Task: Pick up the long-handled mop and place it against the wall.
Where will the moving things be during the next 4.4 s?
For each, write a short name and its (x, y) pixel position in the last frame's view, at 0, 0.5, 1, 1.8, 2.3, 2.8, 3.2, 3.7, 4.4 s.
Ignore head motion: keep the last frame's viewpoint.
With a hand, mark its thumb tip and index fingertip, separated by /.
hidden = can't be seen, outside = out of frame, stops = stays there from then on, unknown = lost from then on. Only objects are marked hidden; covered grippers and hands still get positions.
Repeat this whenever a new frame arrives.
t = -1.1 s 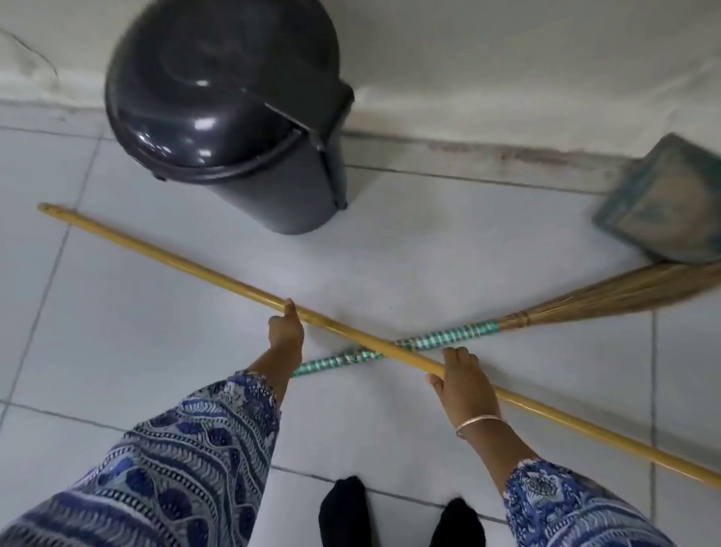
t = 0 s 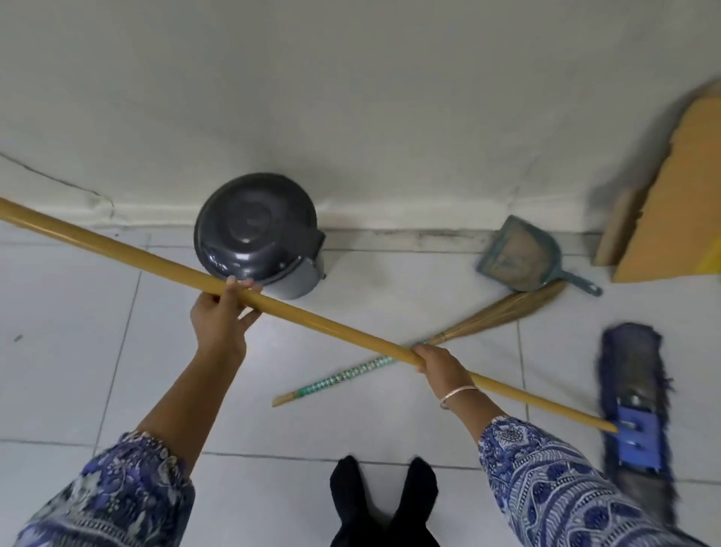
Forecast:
right hand: (420, 364)/(411, 366) outside unknown

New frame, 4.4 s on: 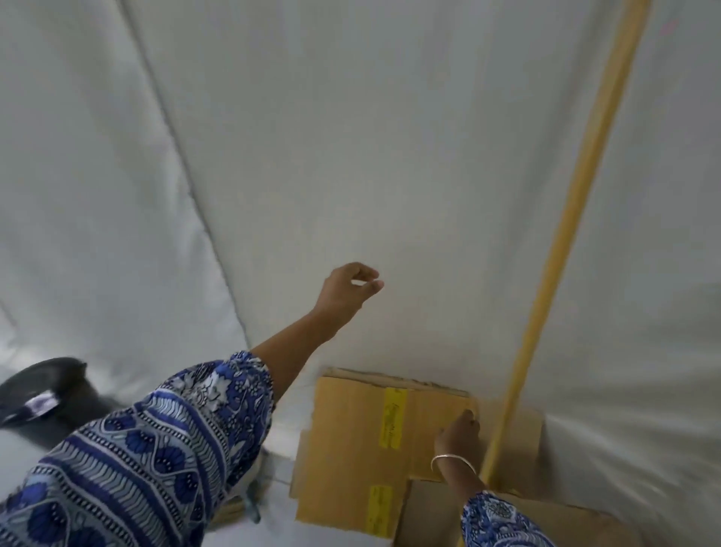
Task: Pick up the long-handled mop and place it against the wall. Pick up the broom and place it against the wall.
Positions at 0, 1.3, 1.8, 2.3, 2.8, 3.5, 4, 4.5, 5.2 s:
straw broom with green striped handle: (225, 514) (225, 514) outside outside (59, 485) (265, 446) outside outside outside
left hand: (381, 282)/(377, 277) outside (16, 542)/outside outside/(1, 546) outside (14, 351)/outside outside outside (672, 493)/(658, 483)
right hand: (450, 433)/(464, 418) (27, 477)/(47, 462) (80, 544)/(89, 530) (80, 536)/(76, 534) (6, 473)/(11, 466) (80, 498)/(89, 487) outside outside outside

